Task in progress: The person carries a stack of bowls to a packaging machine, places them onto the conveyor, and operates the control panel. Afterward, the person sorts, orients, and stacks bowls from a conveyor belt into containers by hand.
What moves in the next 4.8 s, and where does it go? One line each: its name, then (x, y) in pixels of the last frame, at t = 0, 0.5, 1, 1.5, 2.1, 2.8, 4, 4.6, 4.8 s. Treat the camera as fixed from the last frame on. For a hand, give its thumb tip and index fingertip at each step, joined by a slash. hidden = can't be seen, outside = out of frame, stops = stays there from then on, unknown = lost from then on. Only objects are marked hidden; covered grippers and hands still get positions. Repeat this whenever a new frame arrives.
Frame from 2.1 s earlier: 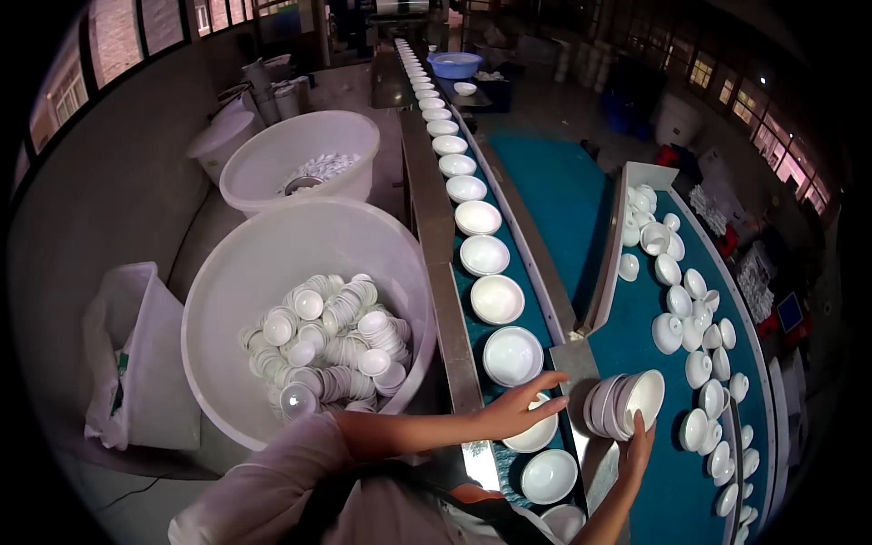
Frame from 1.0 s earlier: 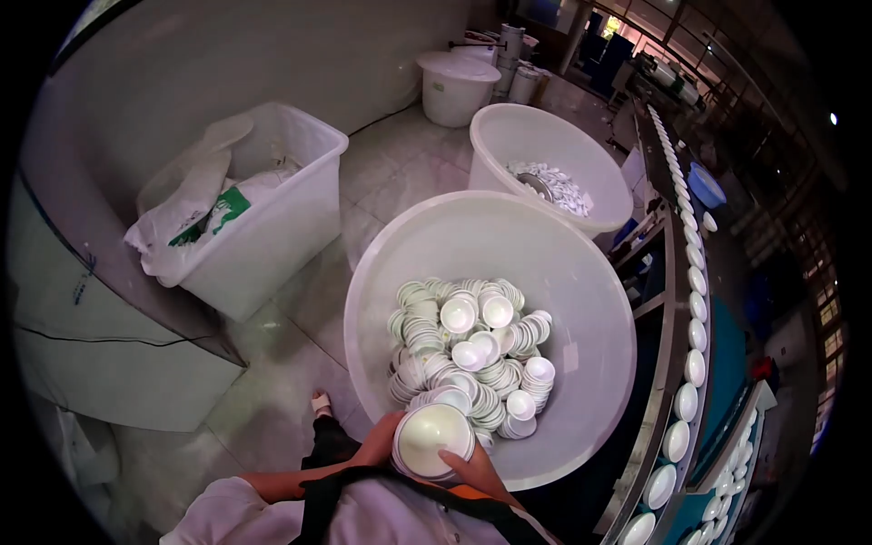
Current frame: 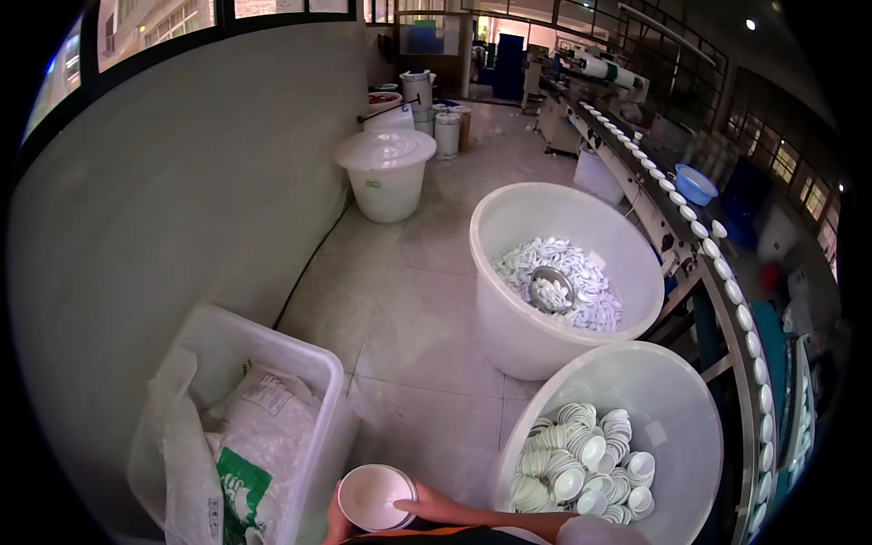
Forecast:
stack of white bowls: (376, 497) (385, 340) (432, 211) (437, 155) (469, 124) (499, 110) (568, 139) (587, 150) (583, 147)
left hand: (341, 488)/(357, 486) (362, 329)/(372, 334) (415, 200)/(425, 206) (430, 144)/(436, 150) (465, 120)/(467, 126) (494, 104)/(494, 110) (514, 127)/(515, 128) stops
right hand: (395, 504)/(390, 480) (392, 341)/(401, 330) (440, 209)/(443, 205) (442, 154)/(446, 157) (474, 117)/(476, 121) (499, 107)/(497, 114) (569, 141)/(568, 144) (590, 147)/(590, 155) (579, 149)/(579, 153)

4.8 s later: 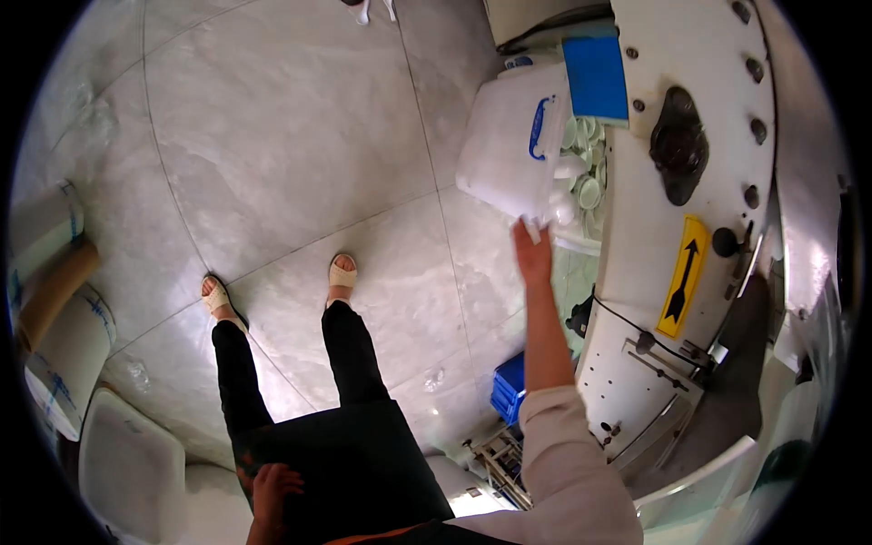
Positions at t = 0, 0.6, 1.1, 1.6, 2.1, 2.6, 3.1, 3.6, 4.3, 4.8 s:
left hand: (276, 466)/(285, 468) (132, 477)/(142, 472) unknown
right hand: (545, 225)/(534, 218) (186, 384)/(196, 366) unknown

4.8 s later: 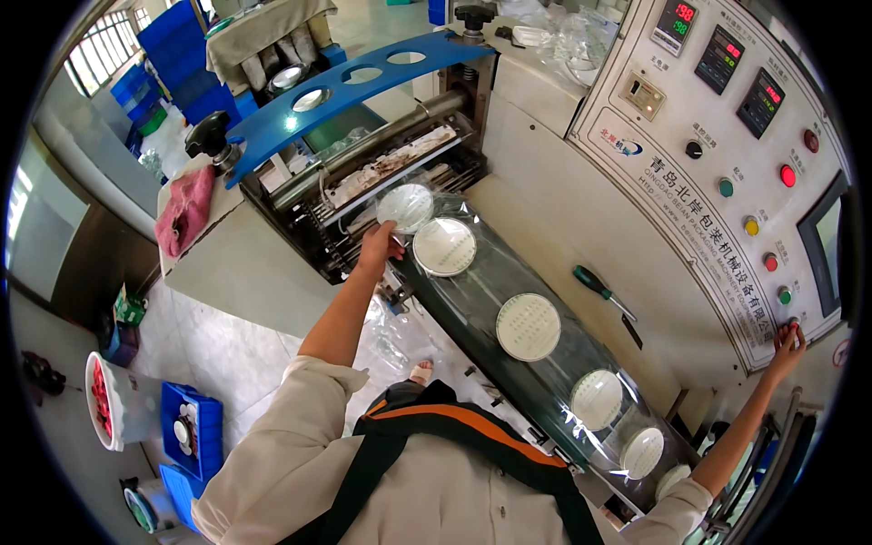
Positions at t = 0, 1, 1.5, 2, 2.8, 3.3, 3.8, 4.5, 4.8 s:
right hand: (794, 328)/(794, 326) (793, 327)/(795, 329) (793, 328)/(796, 328) (793, 327)/(797, 329) (792, 327)/(798, 328) (792, 327)/(798, 326) (781, 307)/(781, 305) (787, 301)/(788, 299) (787, 300)/(789, 299)

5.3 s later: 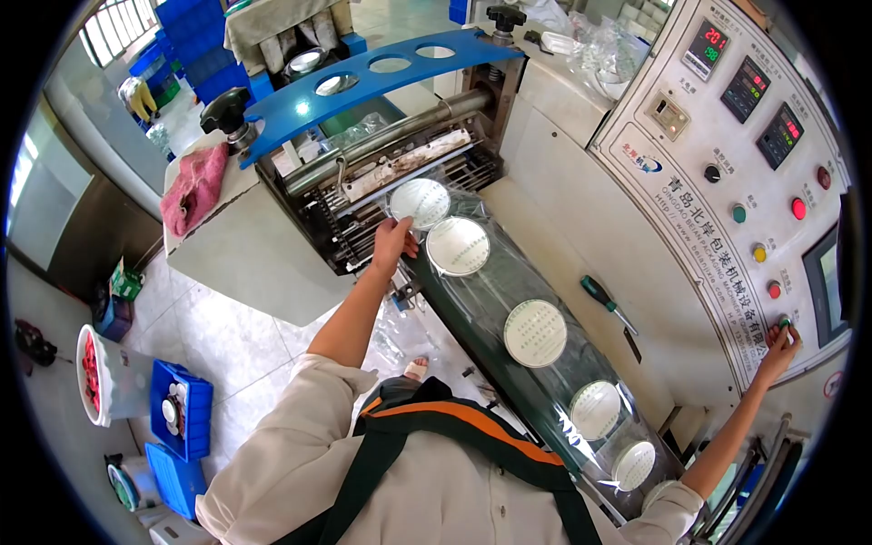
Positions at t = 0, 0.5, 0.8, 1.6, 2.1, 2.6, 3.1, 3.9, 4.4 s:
film-wrapped white bowl: (420, 203) (421, 202) (417, 199) (408, 190) (400, 185) (345, 119) stops
film-wrapped white bowl: (458, 245) (458, 245) (458, 245) (458, 245) (458, 245) (458, 245) (449, 233) (447, 204) (424, 204)
left hand: (411, 218)/(409, 228) (409, 211)/(410, 225) (400, 205)/(404, 218) (399, 203)/(407, 215) (392, 194)/(396, 208) (397, 223)/(391, 223) (438, 252)/(424, 234) (442, 235)/(434, 220) (416, 231)/(413, 220)
right hand: (785, 328)/(787, 326) (785, 327)/(787, 325) (785, 326)/(787, 324) (784, 325)/(786, 324) (756, 295)/(758, 294) (760, 254)/(765, 255) (760, 253)/(764, 255) (767, 275)/(775, 274) (783, 326)/(784, 329)

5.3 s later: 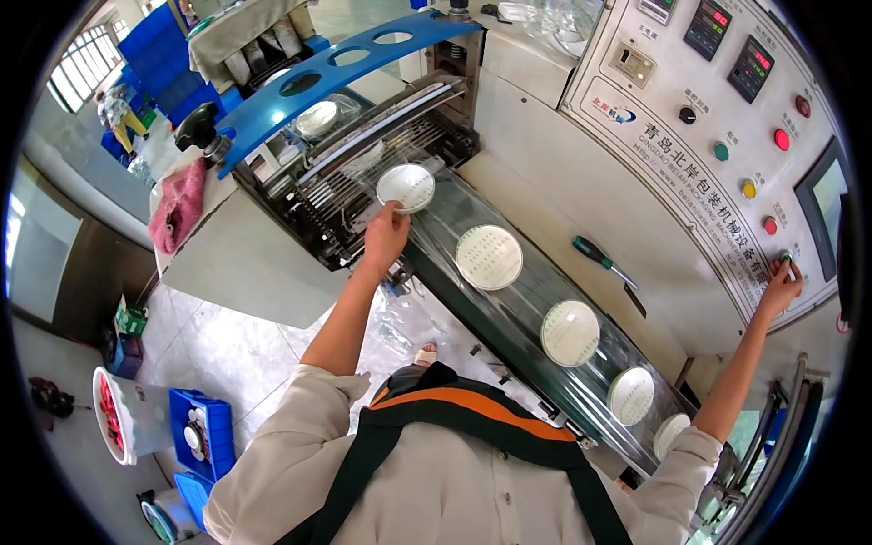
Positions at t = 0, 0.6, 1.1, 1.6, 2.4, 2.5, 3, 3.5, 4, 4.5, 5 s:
left hand: (406, 218)/(401, 208) (407, 219)/(403, 208) (406, 220)/(401, 203) (451, 289)/(450, 262) (477, 364)/(482, 349) (468, 375)/(470, 362) (487, 385)/(493, 369) (487, 392)/(490, 376) (424, 372)/(420, 364) (394, 380)/(386, 383) (403, 371)/(397, 374)
right hand: (785, 260)/(787, 263) (786, 261)/(788, 264) (786, 260)/(788, 263) (711, 216)/(720, 211) (704, 196)/(712, 185) (735, 231)/(744, 225) (786, 270)/(787, 270) (787, 261)/(785, 263) stops

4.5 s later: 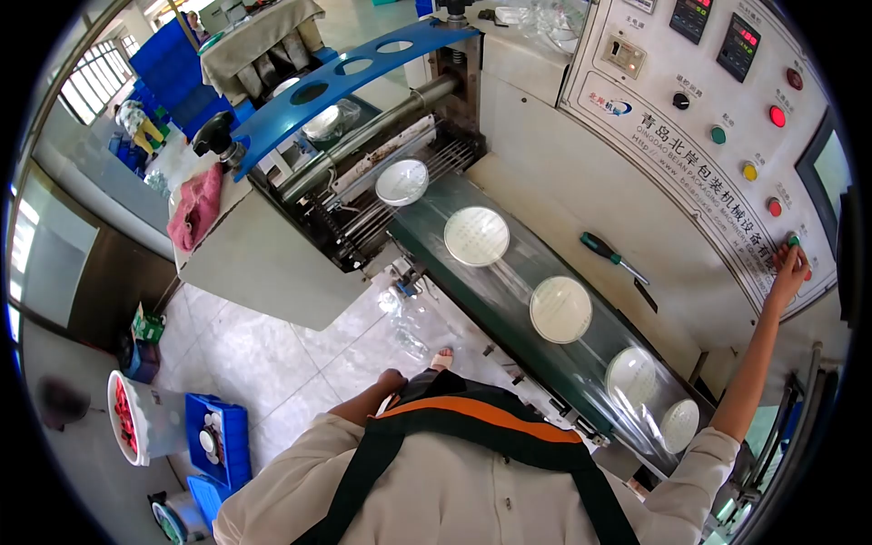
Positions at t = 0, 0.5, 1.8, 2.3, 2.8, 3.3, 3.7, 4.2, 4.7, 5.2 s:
right hand: (793, 247)/(792, 247) (794, 246)/(796, 246) (795, 249)/(795, 247) (795, 249)/(795, 248) (795, 246)/(794, 246) (794, 247)/(795, 247) (795, 252)/(794, 251) (800, 282)/(797, 283) (805, 276)/(802, 273) (806, 277)/(802, 276)

